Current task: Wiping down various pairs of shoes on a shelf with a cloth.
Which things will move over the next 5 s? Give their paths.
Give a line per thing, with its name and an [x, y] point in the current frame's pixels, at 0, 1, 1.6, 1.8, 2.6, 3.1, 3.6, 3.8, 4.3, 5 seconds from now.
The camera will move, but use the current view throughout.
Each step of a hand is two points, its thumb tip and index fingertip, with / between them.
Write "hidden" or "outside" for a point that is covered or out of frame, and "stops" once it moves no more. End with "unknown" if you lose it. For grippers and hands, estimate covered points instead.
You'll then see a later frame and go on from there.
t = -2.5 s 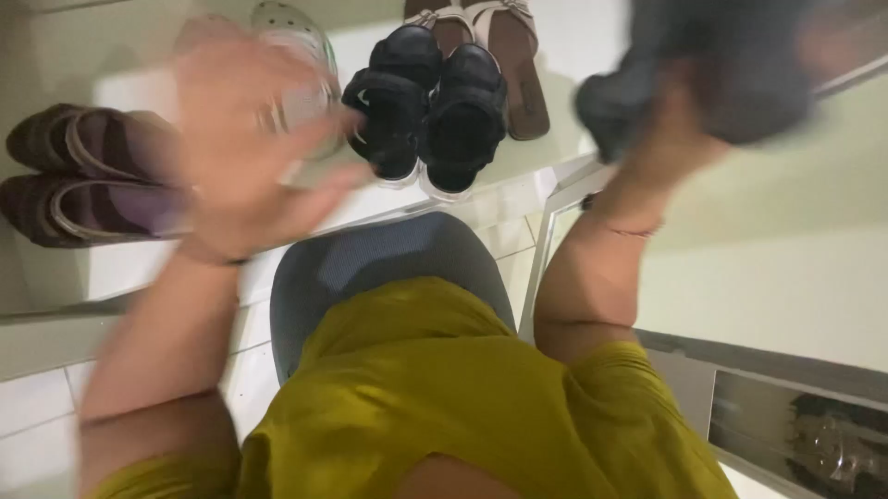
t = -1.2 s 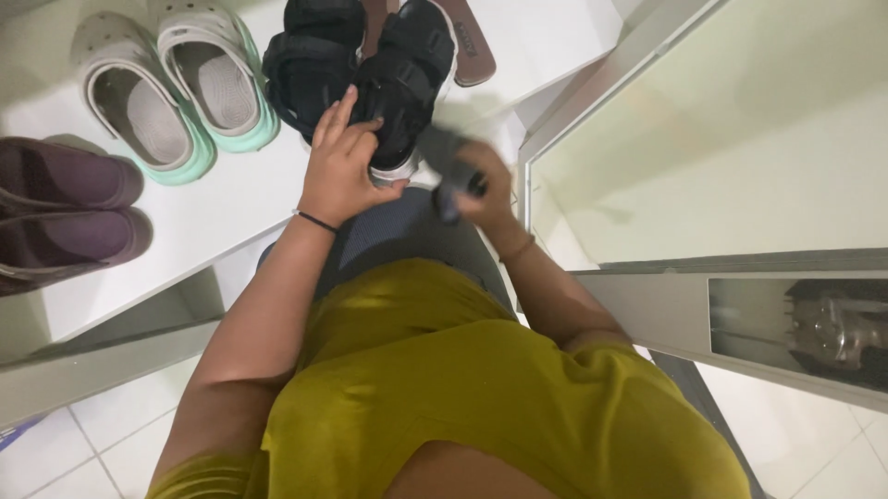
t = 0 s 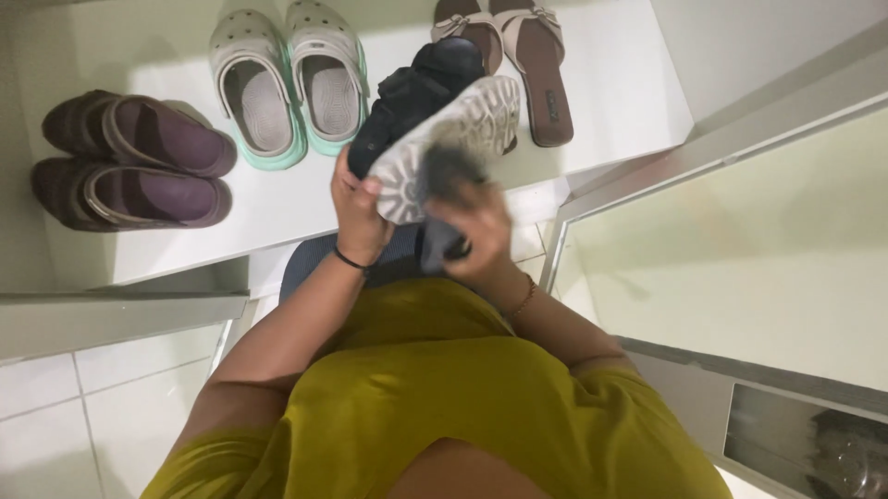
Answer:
gray cleaning cloth: [450, 194] [494, 220] [437, 185] [434, 213] [432, 174] [443, 183] [398, 190] [403, 235] [428, 224] [495, 172]
black strap sandal with white sole: [433, 139] [438, 153] [380, 156] [353, 147] [255, 158] [274, 185] [316, 175] [317, 179] [240, 172] [282, 197]
left hand: [374, 181]/[378, 141] [347, 215]/[336, 147] [420, 220]/[377, 193] [358, 204]/[322, 181] [101, 175]/[153, 184] [83, 186]/[151, 207] [262, 228]/[285, 218] [278, 237]/[287, 224] [39, 211]/[125, 214] [99, 180]/[179, 210]
right hand: [425, 250]/[426, 203] [536, 143]/[523, 111] [408, 225]/[434, 174] [424, 229]/[434, 230] [406, 210]/[421, 171] [415, 222]/[425, 172] [392, 233]/[385, 168] [395, 271]/[386, 233] [419, 250]/[435, 172] [494, 201]/[495, 129]

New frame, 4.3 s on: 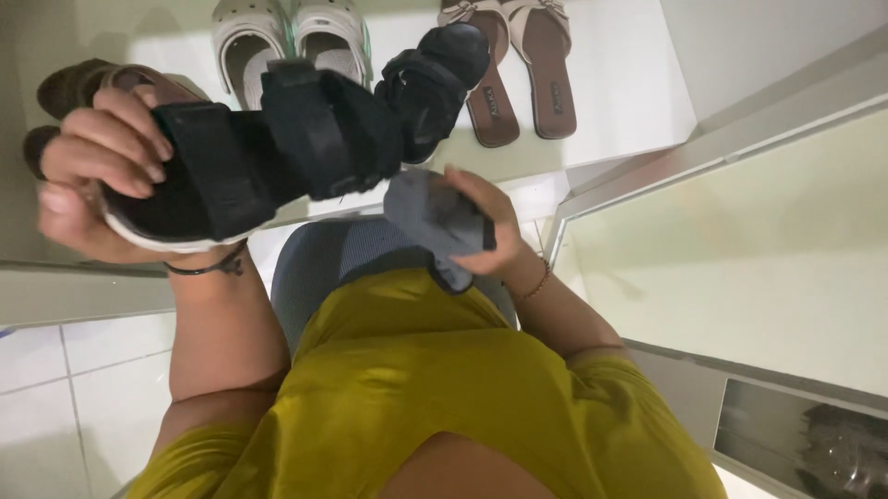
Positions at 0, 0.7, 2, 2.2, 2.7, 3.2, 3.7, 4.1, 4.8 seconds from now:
gray cleaning cloth: [434, 222] [503, 173] [451, 144] [487, 175] [474, 149] [455, 127] [461, 123] [492, 121] [501, 275]
black strap sandal with white sole: [253, 159] [289, 189] [289, 185] [290, 189] [347, 212] [343, 207] [339, 210] [340, 210] [436, 208]
black strap sandal with white sole: [430, 90] [430, 90] [399, 84] [387, 83] [387, 83] [387, 83] [387, 83] [387, 83] [375, 78]
brown slide with beige straps: [545, 62] [545, 62] [545, 62] [545, 62] [545, 62] [545, 62] [540, 50] [553, 42] [570, 79]
brown slide with beige straps: [484, 72] [484, 72] [484, 72] [484, 72] [484, 72] [464, 38] [474, 35] [488, 38] [518, 61]
left hand: [50, 188]/[135, 195] [110, 161]/[188, 195] [124, 181]/[202, 201] [127, 183]/[203, 202] [221, 179]/[286, 205] [217, 161]/[274, 197] [207, 157]/[268, 194] [193, 146]/[265, 186] [394, 127]/[393, 107]
right hand: [424, 247]/[444, 170] [501, 202]/[505, 130] [447, 137]/[447, 113] [484, 164]/[481, 144] [473, 153]/[469, 104] [457, 122]/[442, 75] [462, 112]/[475, 89] [484, 120]/[476, 89] [479, 227]/[455, 196]

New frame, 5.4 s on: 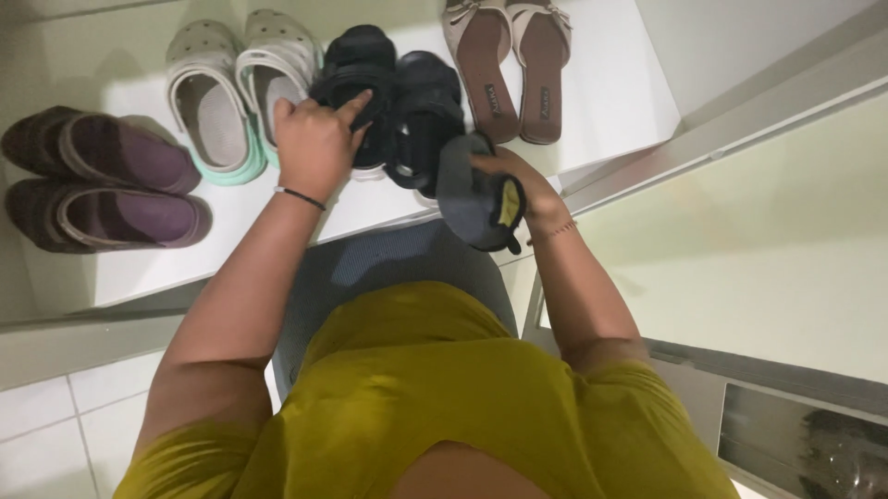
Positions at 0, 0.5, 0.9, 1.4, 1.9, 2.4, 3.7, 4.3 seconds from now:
gray cleaning cloth: [477, 194] [458, 172] [579, 134] [578, 123] [590, 121] [582, 123] [749, 50] [559, 123]
black strap sandal with white sole: [423, 122] [400, 99] [407, 73] [417, 77] stops
black strap sandal with white sole: [355, 94] [322, 70] [326, 57] stops
brown slide with beige straps: [541, 67] [541, 67] [541, 67] [541, 67] [559, 24] [603, 11] [618, 75] [588, 50]
left hand: [361, 123]/[359, 89] [339, 111]/[324, 70] [440, 112]/[450, 77] [560, 75]/[563, 49] [578, 80]/[562, 25] [566, 61]/[593, 5] [537, 91]/[609, 81] [499, 84]/[518, 83]
right hand: [478, 168]/[457, 159] [457, 144]/[447, 109] [621, 130]/[598, 118] [599, 113]/[614, 107] [614, 115]/[618, 110] [608, 116]/[614, 113] [718, 62]/[740, 40] [555, 197]/[529, 132]

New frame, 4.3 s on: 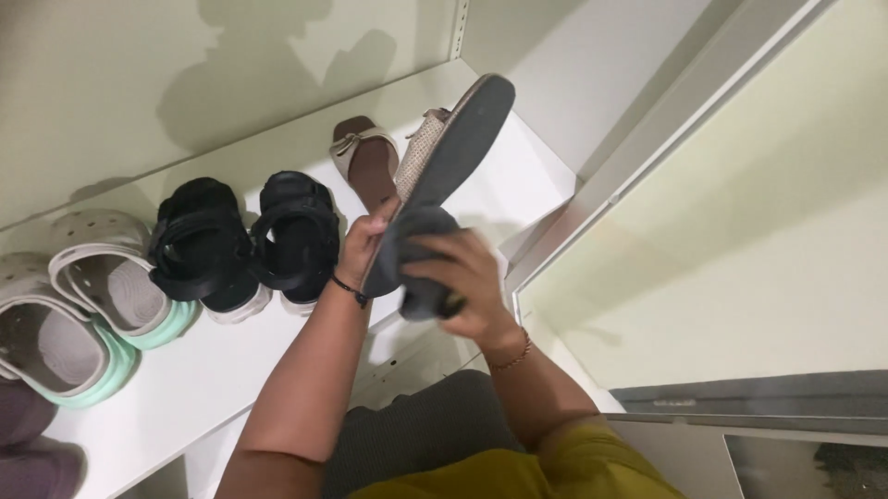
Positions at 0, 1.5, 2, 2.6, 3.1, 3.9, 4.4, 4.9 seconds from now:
gray cleaning cloth: [423, 256] [461, 193] [561, 126] [549, 154] [469, 255] [472, 301] [452, 271] [476, 283]
brown slide with beige straps: [441, 173] [405, 171] [472, 193] [460, 186] [382, 173] [367, 200] [365, 203] [426, 197]
left hand: [375, 222]/[392, 216] [400, 201]/[409, 168] [452, 236]/[428, 196] [444, 224]/[426, 177] [391, 190]/[351, 157] [375, 189]/[364, 165] [367, 191]/[360, 166] [409, 199]/[392, 165]
right hand: [440, 328]/[403, 268] [458, 226]/[444, 192] [551, 143]/[588, 102] [541, 167]/[567, 144] [465, 262]/[474, 236] [455, 296]/[456, 277] [455, 262]/[460, 252] [485, 248]/[484, 246]

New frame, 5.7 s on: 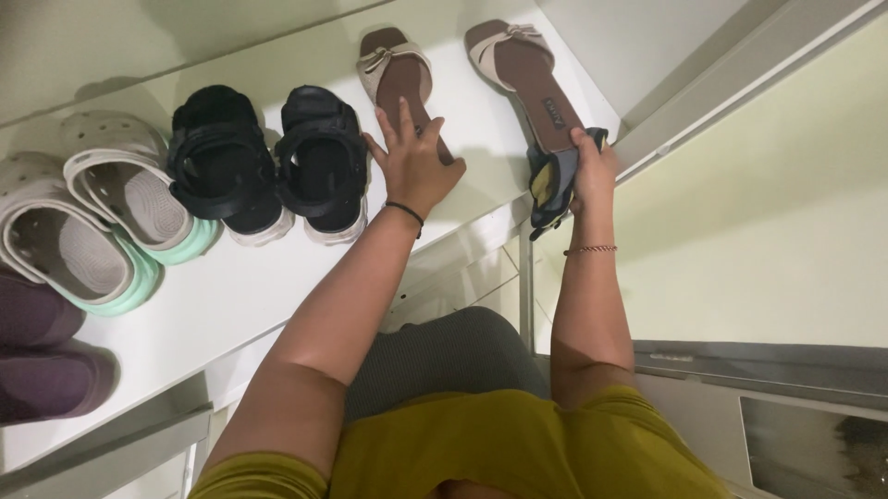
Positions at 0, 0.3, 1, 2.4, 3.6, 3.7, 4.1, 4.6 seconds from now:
gray cleaning cloth: [558, 183] [557, 180] [567, 164] [564, 138] [469, 114] [469, 120] [486, 111] [508, 135]
brown slide with beige straps: [527, 86] [522, 82] [524, 67] [511, 65] [514, 88] stops
brown slide with beige straps: [400, 86] [400, 86] [400, 86] [414, 87] [460, 80] [463, 89] [492, 99] [506, 110]
left hand: [458, 164]/[441, 122] [458, 162]/[441, 120] [460, 160]/[444, 120] [456, 160]/[444, 121] [439, 154]/[416, 64] [437, 157]/[428, 65] [430, 166]/[446, 87] [488, 175]/[412, 90]
right hand: [572, 126]/[573, 136] [570, 123]/[573, 132] [566, 107]/[578, 129] [538, 115]/[566, 109] [464, 87]/[485, 60] [461, 113]/[473, 69] [473, 103]/[482, 75] [505, 94]/[516, 70]

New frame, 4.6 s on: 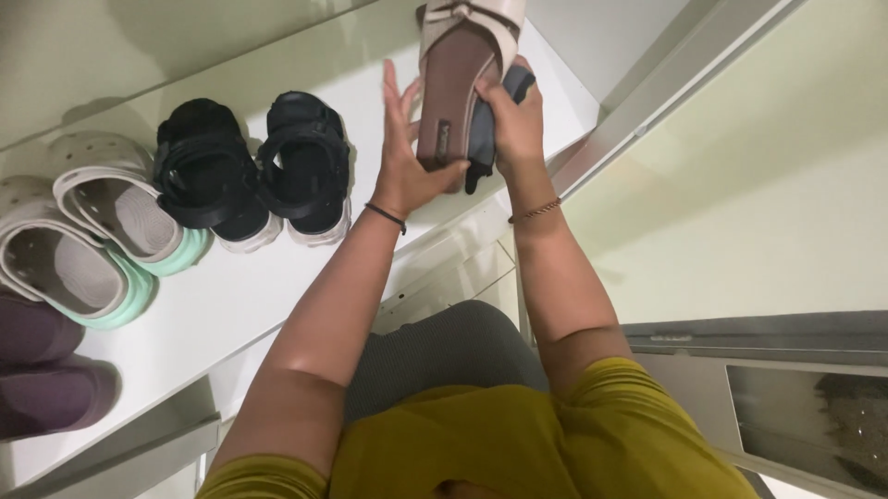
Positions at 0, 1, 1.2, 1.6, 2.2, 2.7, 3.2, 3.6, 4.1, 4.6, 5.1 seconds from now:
gray cleaning cloth: [488, 125] [451, 184] [435, 176] [453, 43] [466, 73] [477, 216] [449, 216] [446, 168] [473, 182] [497, 185] [494, 177]
brown slide with beige straps: [458, 76] [405, 89] [423, 85] [430, 104] [428, 101] [378, 104] [401, 104] [401, 102] [417, 102] [433, 94] [436, 87]
left hand: [472, 166]/[389, 85] [378, 103]/[401, 89] [398, 109]/[414, 89] [421, 121]/[438, 97] [409, 110]/[424, 81] [340, 100]/[376, 77] [375, 110]/[397, 91] [377, 108]/[396, 86] [396, 100]/[407, 89] [424, 108]/[439, 116] [439, 119]/[442, 110]
right hand: [482, 84]/[492, 60] [449, 183]/[431, 156] [447, 196]/[415, 167] [467, 73]/[433, 18] [464, 94]/[453, 66] [458, 202]/[461, 147] [447, 194]/[448, 142] [406, 204]/[433, 142] [446, 190]/[471, 138] [471, 175]/[491, 130] [469, 162]/[495, 121]

